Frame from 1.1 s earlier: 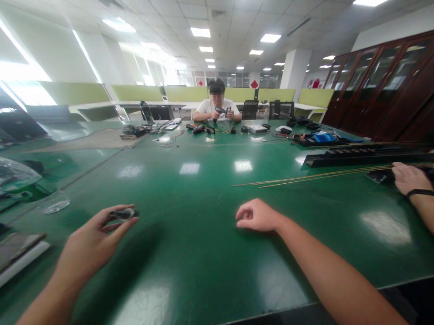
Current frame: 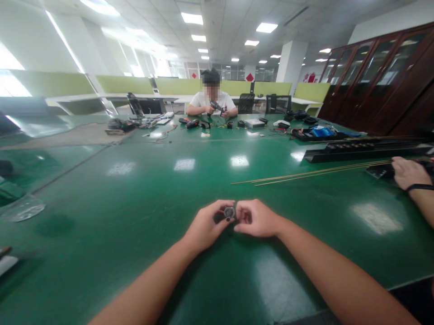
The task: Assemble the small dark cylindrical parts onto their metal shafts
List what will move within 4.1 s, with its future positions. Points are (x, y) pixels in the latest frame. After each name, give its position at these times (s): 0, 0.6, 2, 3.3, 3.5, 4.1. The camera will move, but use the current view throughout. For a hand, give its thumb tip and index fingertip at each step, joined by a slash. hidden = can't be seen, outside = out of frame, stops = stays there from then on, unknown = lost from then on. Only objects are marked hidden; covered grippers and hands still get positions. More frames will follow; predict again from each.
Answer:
small dark cylindrical part with metal shaft: (229, 213) (225, 203) (225, 215) (225, 215) (224, 215) (222, 211)
left hand: (232, 219)/(235, 206) (230, 212)/(229, 198) (231, 221)/(230, 211) (229, 220)/(229, 211) (228, 219)/(229, 210) (226, 217)/(225, 208)
right hand: (236, 231)/(240, 222) (235, 231)/(241, 222) (236, 220)/(232, 215) (237, 220)/(237, 216) (236, 220)/(237, 215) (239, 216)/(239, 213)

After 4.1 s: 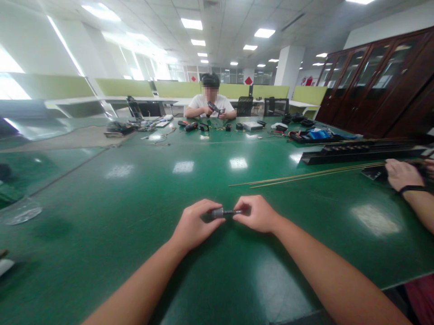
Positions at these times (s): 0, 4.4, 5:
small dark cylindrical part with metal shaft: (219, 213) outside (172, 239)
right hand: (236, 218)/(236, 215) (236, 233)/(235, 224) (236, 233)/(235, 225)

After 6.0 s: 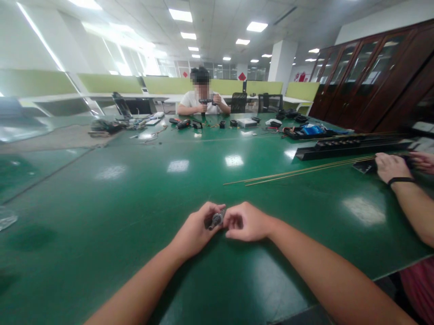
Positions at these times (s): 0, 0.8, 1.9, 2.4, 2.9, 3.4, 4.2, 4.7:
left hand: (224, 223)/(220, 216) (223, 222)/(217, 213) (220, 223)/(218, 210) (222, 225)/(219, 218) (221, 225)/(220, 217) (221, 224)/(220, 217) (216, 222)/(215, 213) (214, 221)/(213, 212)
right hand: (227, 239)/(227, 231) (228, 234)/(224, 224) (228, 223)/(223, 211) (227, 224)/(224, 219) (227, 225)/(225, 222) (228, 225)/(228, 222) (230, 220)/(231, 218) (232, 218)/(233, 216)

